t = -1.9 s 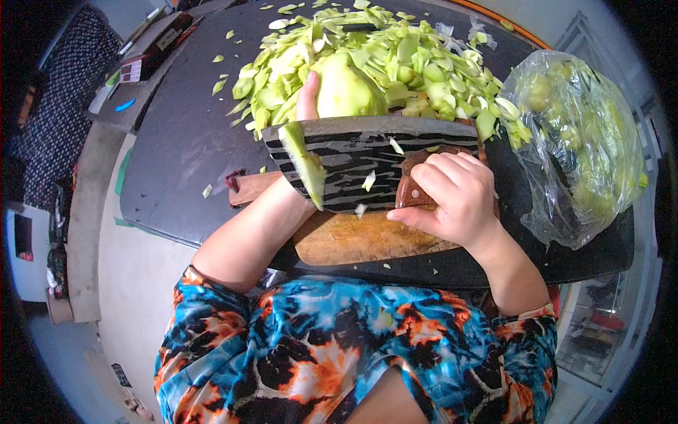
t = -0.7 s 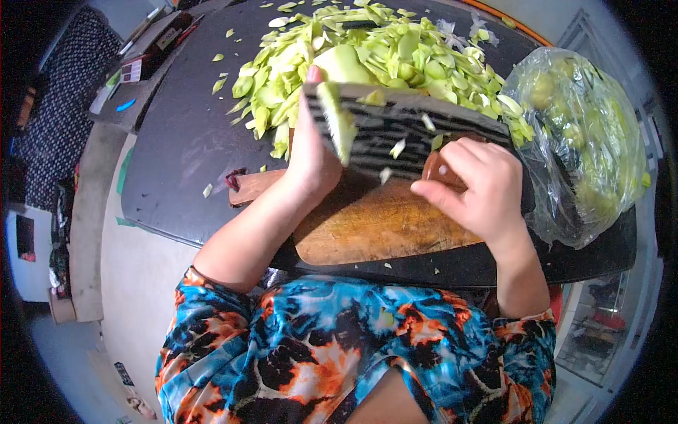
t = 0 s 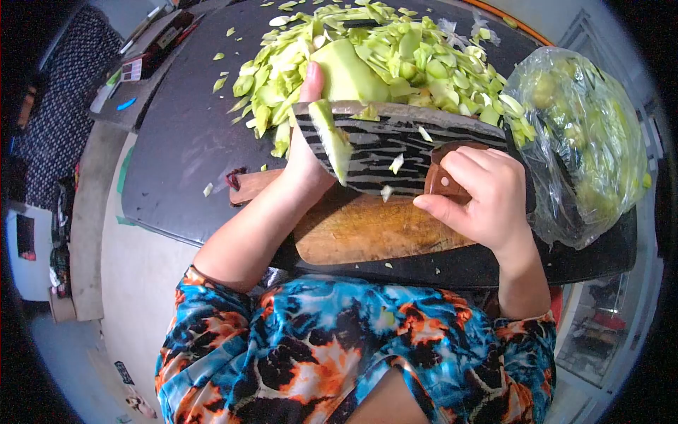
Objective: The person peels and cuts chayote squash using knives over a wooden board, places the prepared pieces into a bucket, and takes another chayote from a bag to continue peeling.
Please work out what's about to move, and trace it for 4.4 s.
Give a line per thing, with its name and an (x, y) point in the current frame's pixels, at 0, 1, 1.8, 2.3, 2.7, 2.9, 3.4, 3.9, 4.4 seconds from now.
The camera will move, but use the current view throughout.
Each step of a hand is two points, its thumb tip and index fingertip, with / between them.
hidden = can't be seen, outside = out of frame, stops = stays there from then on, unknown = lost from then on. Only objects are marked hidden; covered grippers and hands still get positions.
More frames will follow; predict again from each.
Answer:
cleaver with striped blade and wooden handle: (397, 146) (374, 169) (483, 62) (384, 154) (484, 62) (430, 83) (375, 170) (372, 170) (390, 136)
peeled pale green chayote: (347, 76) (344, 88) (354, 92) (357, 84) (358, 92) (347, 89) (360, 96) (361, 99) (348, 80)
left hand: (307, 63)/(366, 71) (302, 64)/(374, 76) (309, 63)/(374, 78) (319, 58)/(382, 74) (311, 62)/(369, 71) (293, 58)/(376, 66) (313, 63)/(383, 78) (320, 65)/(378, 77) (305, 61)/(363, 74)
right hand: (416, 202)/(457, 184) (401, 220)/(442, 194) (487, 102)/(500, 113) (402, 209)/(443, 187) (491, 96)/(504, 115) (453, 145)/(475, 143) (402, 221)/(440, 193) (397, 221)/(430, 188) (405, 187)/(444, 168)

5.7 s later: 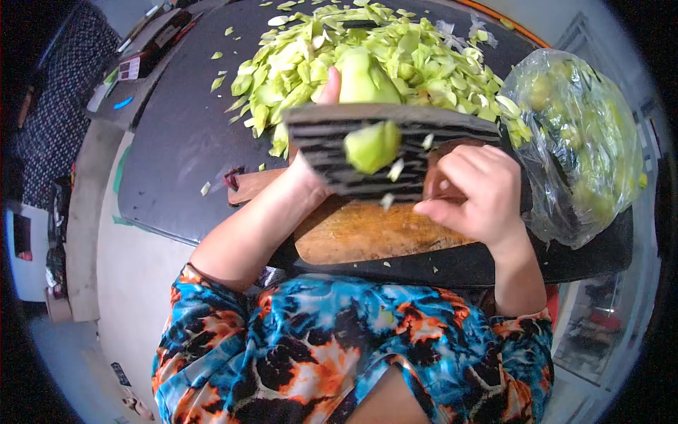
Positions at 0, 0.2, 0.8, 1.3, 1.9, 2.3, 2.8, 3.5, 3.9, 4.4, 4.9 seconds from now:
cleaver with striped blade and wooden handle: (390, 151) (401, 124) (406, 117) (384, 152) (418, 102) (465, 73) (399, 141) (478, 61) (391, 145) (461, 69) (385, 161)
peeled pale green chayote: (366, 83) (364, 69) (348, 98) (364, 87) (354, 106) (373, 106) (371, 81) (366, 98) (364, 83) (369, 105) (369, 92)
left hand: (324, 72)/(387, 88) (327, 70)/(381, 86) (314, 68)/(372, 85) (335, 71)/(388, 88) (317, 77)/(370, 86) (349, 82)/(388, 92) (330, 90)/(380, 96) (330, 75)/(380, 80) (318, 73)/(384, 80) (334, 70)/(388, 90) (336, 64)/(394, 90)
right hand: (412, 208)/(454, 182) (414, 180)/(447, 164) (428, 164)/(456, 157) (403, 209)/(441, 185) (442, 163)/(466, 155) (471, 105)/(483, 120) (423, 198)/(461, 175) (489, 98)/(501, 115) (413, 200)/(448, 176) (468, 113)/(485, 127) (405, 224)/(449, 194)

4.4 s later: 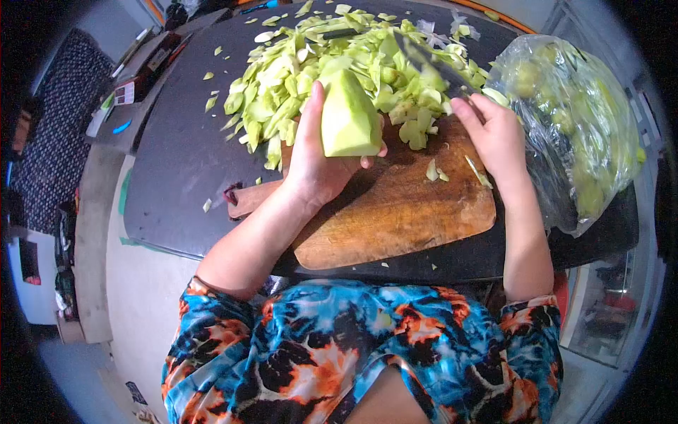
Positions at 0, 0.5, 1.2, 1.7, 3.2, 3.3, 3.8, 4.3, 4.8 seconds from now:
cleaver with striped blade and wooden handle: (436, 69) (366, 167) (397, 109) (367, 162) (368, 155) (361, 168) (424, 73) (418, 83) (369, 154)
peeled pale green chayote: (349, 114) (348, 103) (345, 124) (337, 103) (329, 101) (335, 107) (341, 117) (352, 124) (327, 103)
left hand: (312, 85)/(366, 98) (313, 80)/(372, 97) (309, 90)/(356, 95) (299, 91)/(351, 86) (291, 92)/(353, 96) (295, 90)/(355, 96) (300, 94)/(351, 95) (314, 97)/(361, 97) (285, 93)/(350, 91)
right hand: (446, 111)/(467, 123) (389, 224)/(431, 192) (421, 167)/(450, 152) (396, 214)/(428, 182) (393, 210)/(430, 184) (386, 221)/(424, 192) (434, 111)/(458, 125) (430, 117)/(454, 132) (390, 208)/(426, 185)

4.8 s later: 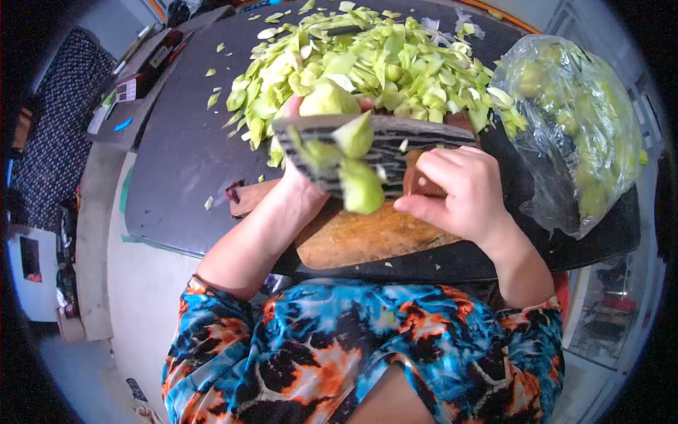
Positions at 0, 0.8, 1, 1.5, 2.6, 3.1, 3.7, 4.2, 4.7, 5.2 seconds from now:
cleaver with striped blade and wooden handle: (373, 154) (373, 159) (371, 160) (368, 167) (377, 151) (395, 119) (445, 78) (377, 166) (376, 150) (384, 138)
peeled pale green chayote: (331, 102) (333, 100) (333, 100) (339, 104) (335, 97) (330, 121) (351, 113) (344, 103) (336, 101) (335, 93)
left hand: (287, 91)/(354, 90) (291, 85)/(340, 76) (291, 84)/(339, 77) (297, 84)/(348, 82) (294, 92)/(352, 91) (298, 90)/(356, 88) (306, 94)/(362, 91) (296, 91)/(364, 99) (295, 92)/(355, 89) (291, 86)/(346, 89)
right hand: (394, 209)/(430, 187) (387, 214)/(426, 189) (385, 214)/(425, 188) (386, 218)/(424, 189) (393, 205)/(429, 180) (423, 187)/(455, 169) (454, 104)/(472, 122) (403, 221)/(439, 185) (390, 202)/(423, 177) (396, 188)/(431, 165)

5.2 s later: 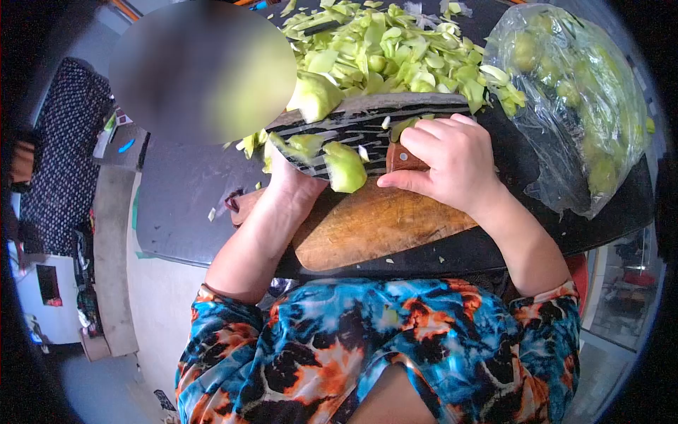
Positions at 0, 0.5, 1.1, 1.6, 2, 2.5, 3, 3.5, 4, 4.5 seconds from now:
cleaver with striped blade and wooden handle: (366, 134) (376, 126) (378, 101) (341, 178) (397, 72) (350, 149) (360, 133) (343, 192) (364, 130) (342, 176)
peeled pale green chayote: (314, 93) (330, 87) (311, 120) (326, 114) (325, 123) (313, 100) (314, 90) (320, 121) (310, 96) (317, 117)
left hand: (267, 94)/(326, 87) (297, 109)/(337, 105) (275, 97)/(323, 90) (280, 100)/(339, 95) (278, 106)/(327, 100) (283, 107)/(335, 105) (276, 110)/(337, 106) (281, 108)/(343, 107) (278, 109)/(330, 106) (277, 106)/(341, 108)
right hand: (383, 184)/(420, 155) (379, 173)/(420, 155) (412, 148)/(440, 124) (376, 227)/(399, 182) (405, 114)/(436, 112) (379, 201)/(417, 166) (395, 191)/(428, 156) (376, 241)/(409, 191) (375, 183)/(415, 158) (379, 223)/(416, 182)

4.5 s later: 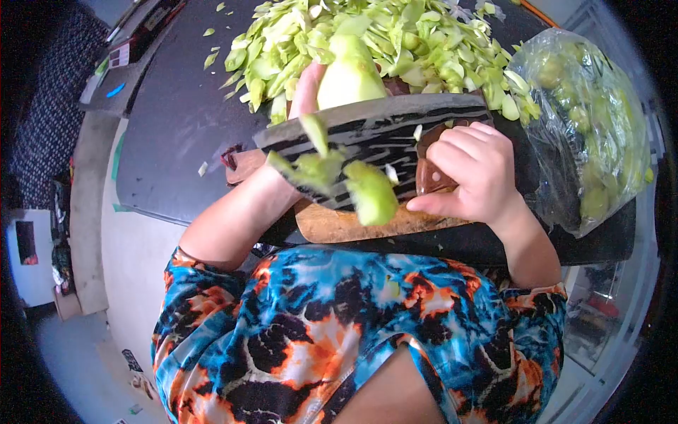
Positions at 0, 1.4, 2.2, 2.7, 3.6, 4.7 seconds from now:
cleaver with striped blade and wooden handle: (373, 148) (403, 97) (373, 143) (384, 121) (462, 46) (439, 86)
peeled pale green chayote: (350, 81) (352, 71) (354, 72) (358, 59) (370, 91) (405, 126)
left hand: (310, 60)/(375, 76) (317, 64)/(366, 66) (301, 69)/(386, 76) (326, 74)/(378, 82) (332, 72)/(385, 79) (386, 89)/(418, 69)
right hand: (405, 204)/(447, 170) (423, 152)/(461, 133) (399, 211)/(444, 169) (403, 190)/(446, 161) (466, 78)/(483, 94) (466, 111)/(491, 115)

